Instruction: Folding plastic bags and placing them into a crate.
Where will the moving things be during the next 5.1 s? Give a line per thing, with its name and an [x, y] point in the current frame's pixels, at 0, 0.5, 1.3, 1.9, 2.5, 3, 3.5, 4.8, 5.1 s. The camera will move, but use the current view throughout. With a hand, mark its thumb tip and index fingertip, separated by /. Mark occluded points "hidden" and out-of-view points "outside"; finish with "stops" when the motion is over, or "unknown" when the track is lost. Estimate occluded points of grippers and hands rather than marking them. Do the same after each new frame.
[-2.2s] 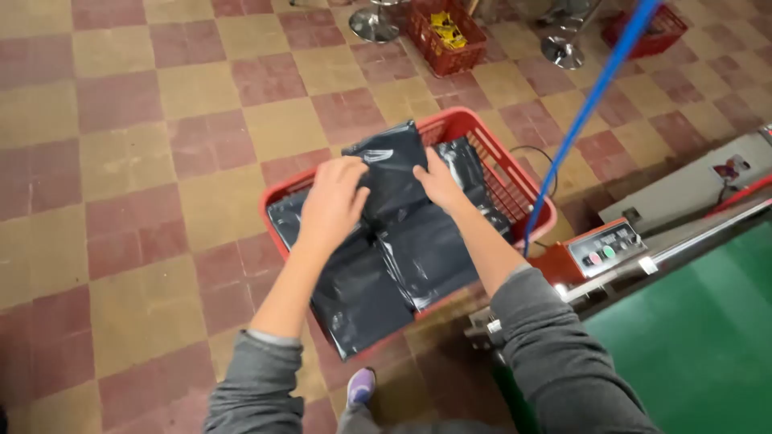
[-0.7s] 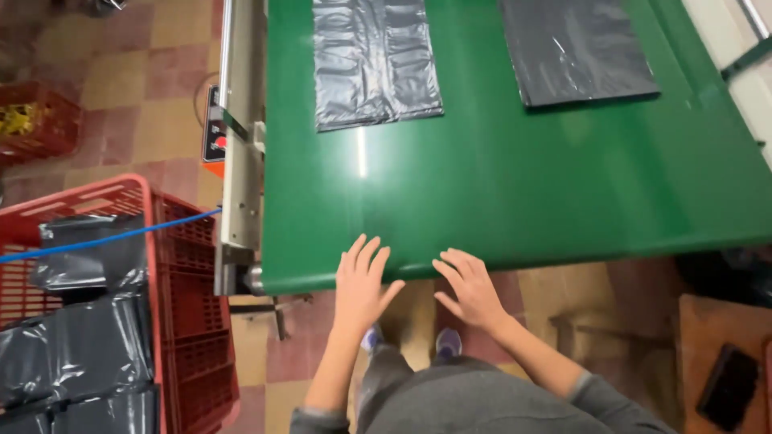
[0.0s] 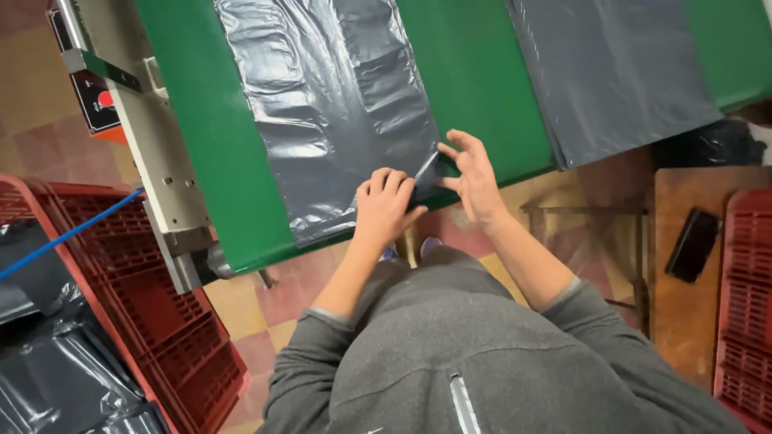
black plastic bag: [332, 108] [336, 76] [365, 83] [360, 86] [389, 96] [425, 125] [364, 147] stops
black plastic bag: [615, 66] [615, 66] [615, 66] [615, 66] [615, 66] [615, 66] [614, 67] [493, 105] [502, 100]
left hand: [422, 210]/[412, 182] [345, 240]/[347, 222] [286, 30]/[269, 29] [249, 69]/[306, 66] [339, 159]/[332, 157] [400, 111]/[389, 119] [552, 193]/[561, 139] [453, 11]/[439, 15] outside
right hand: [462, 154]/[455, 135] [483, 199]/[477, 191] [398, 11]/outside [421, 39]/[417, 26] [388, 159]/[370, 121] [452, 146]/[449, 149] [618, 212]/[636, 158] outside outside

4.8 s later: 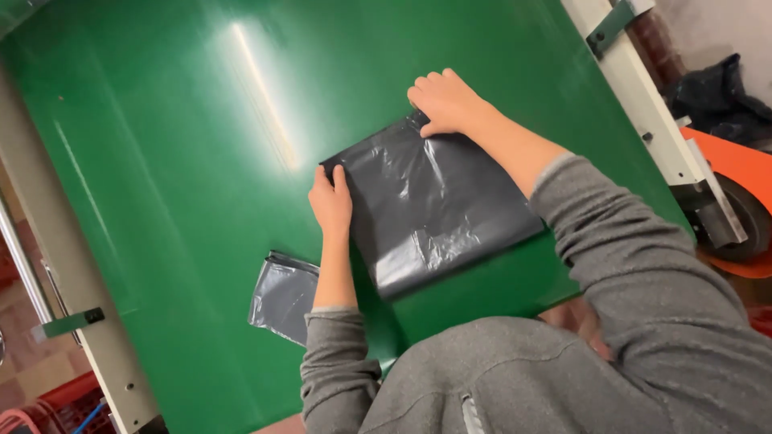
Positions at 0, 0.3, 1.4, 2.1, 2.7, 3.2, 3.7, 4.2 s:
black plastic bag: [287, 298] [287, 298] [287, 298] [287, 298] [309, 305] [334, 282] [300, 335] outside
black plastic bag: [428, 203] [435, 198] [455, 192] [491, 201] [352, 236] [380, 213] [349, 218] outside
left hand: [340, 168]/[331, 169] [353, 170]/[331, 164] [425, 292]/[422, 292] [436, 237]/[416, 227] [245, 327]/[227, 323] [278, 300]/[255, 296] [242, 392]/[231, 383] outside
right hand: [421, 136]/[420, 108] [430, 131]/[426, 107] [468, 301]/[451, 282] [487, 271]/[476, 258] [306, 345]/[306, 317] [326, 319]/[331, 296] [261, 393]/[223, 358] outside

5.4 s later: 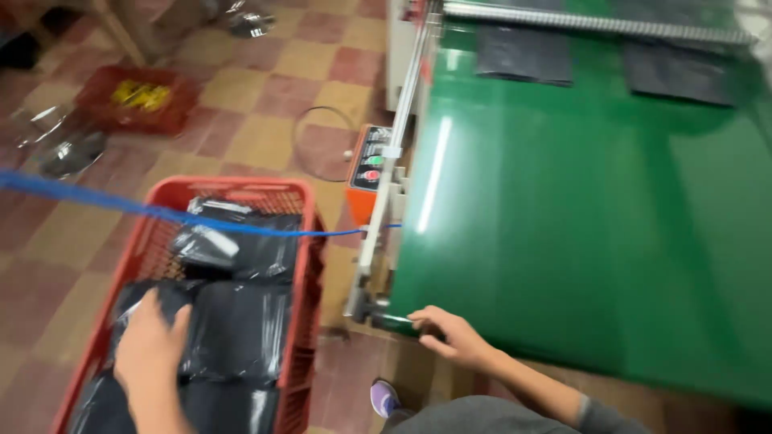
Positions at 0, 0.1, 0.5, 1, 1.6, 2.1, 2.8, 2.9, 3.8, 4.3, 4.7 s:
black plastic bag: [525, 51] [525, 51] [525, 51] [525, 51] [578, 228] [585, 242] [572, 248] [568, 240] [589, 277] [588, 279] [538, 279]
left hand: [186, 309]/[151, 291] [239, 318]/[230, 315] [620, 378]/[618, 358] [647, 359]/[648, 315] [659, 343]/[661, 329] [578, 195]/[570, 194] [605, 206]/[588, 193] [600, 200]/[588, 205] [601, 306]/[586, 300] [624, 254]/[596, 256] [744, 354]/[745, 312]
right hand: [424, 339]/[412, 319] [478, 345]/[470, 321] [625, 376]/[645, 342] [728, 339]/[714, 310] [679, 338]/[683, 329] [705, 233]/[713, 218] [633, 199]/[637, 187] [639, 186]/[638, 176] [626, 313]/[622, 298] [649, 308]/[645, 302] outside

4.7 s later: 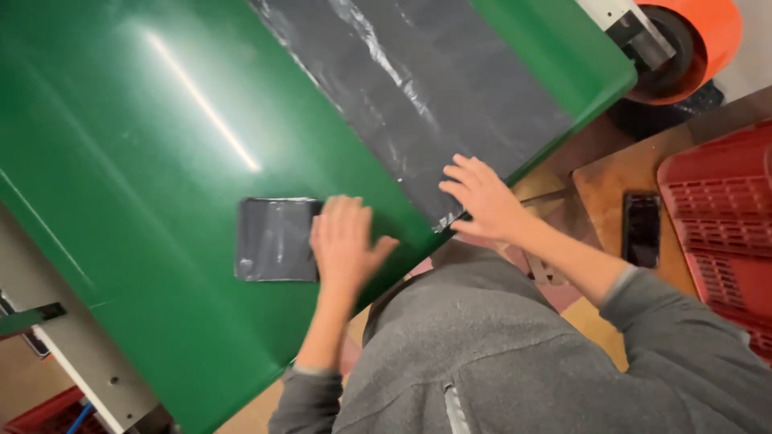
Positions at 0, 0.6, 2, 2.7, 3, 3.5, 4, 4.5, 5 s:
black plastic bag: [280, 239] [280, 239] [280, 239] [280, 239] [280, 239] [280, 239] [269, 260] [304, 250] outside
black plastic bag: [410, 84] [431, 97] [398, 138] [450, 144] [449, 139] [464, 163] [258, 258] [292, 253] outside
left hand: [390, 239]/[362, 208] [465, 230]/[460, 225] [290, 161]/[330, 143] [450, 200]/[443, 198] [400, 129]/[409, 149] [415, 187]/[409, 184] [219, 271]/[204, 278] [252, 277]/[236, 272] outside
right hand: [451, 228]/[440, 190] [579, 160]/[569, 153] [458, 123]/[450, 112] [459, 208]/[446, 197] [483, 145]/[469, 137] [473, 174]/[478, 139] [271, 272]/[266, 250] [273, 271]/[245, 231] outside

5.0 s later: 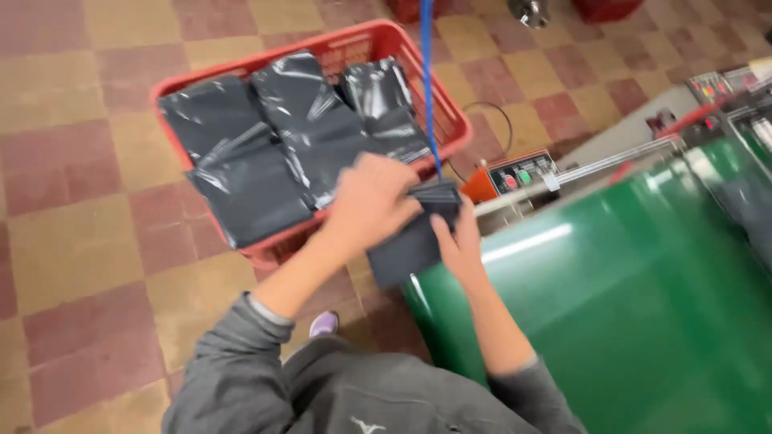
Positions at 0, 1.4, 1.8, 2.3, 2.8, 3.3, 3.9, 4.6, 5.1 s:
black plastic bag: hidden hidden outside outside outside [628, 371] [551, 351] [558, 344] [549, 358]
left hand: [416, 209]/[411, 185] [330, 67]/[318, 37] [479, 382]/[494, 357] outside outside/[546, 411] [469, 395]/[478, 395] [594, 278]/[588, 267] [594, 320]/[581, 326] [545, 294]/[541, 275]
right hand: [435, 219]/[448, 192] [422, 298]/[422, 286] [499, 431]/[509, 419] outside outside outside [655, 393]/[659, 394] [625, 366]/[632, 365] [561, 422]/[569, 420]

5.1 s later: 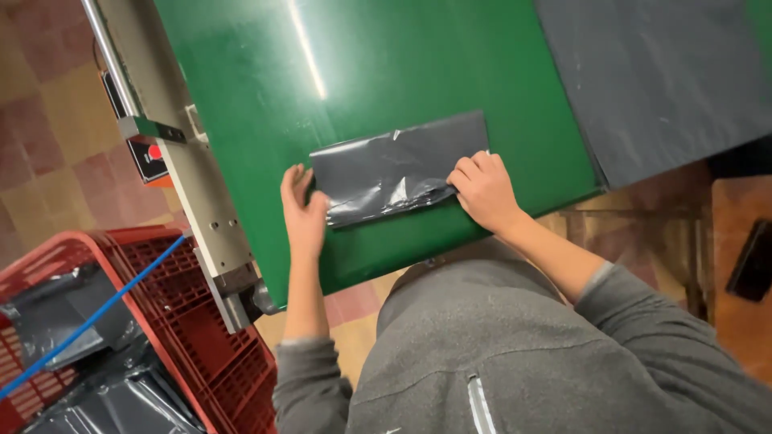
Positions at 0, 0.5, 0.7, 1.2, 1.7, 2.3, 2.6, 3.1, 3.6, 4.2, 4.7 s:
black plastic bag: [401, 169] [436, 191] [445, 176] [454, 191] [421, 194] stops
black plastic bag: [657, 78] [657, 78] [657, 78] [657, 78] [663, 60] [551, 96] [548, 94] [547, 86] [566, 99] [641, 118] [623, 114]
left hand: [315, 192]/[305, 167] [419, 229]/[418, 227] [393, 151]/[416, 170] [498, 203]/[476, 184] [655, 220]/[657, 206] [485, 38]/[480, 42] [476, 21]/[463, 28] [535, 55]/[534, 53] [513, 113]/[489, 103] [657, 153]/[645, 147] [633, 89]/[607, 82]
right hand: [457, 189]/[454, 184] [433, 255]/[424, 248] [477, 204]/[467, 196] [578, 256]/[579, 229] outside outside outside outside [666, 102]/[666, 98] [644, 184]/[630, 168] [666, 128]/[654, 125]

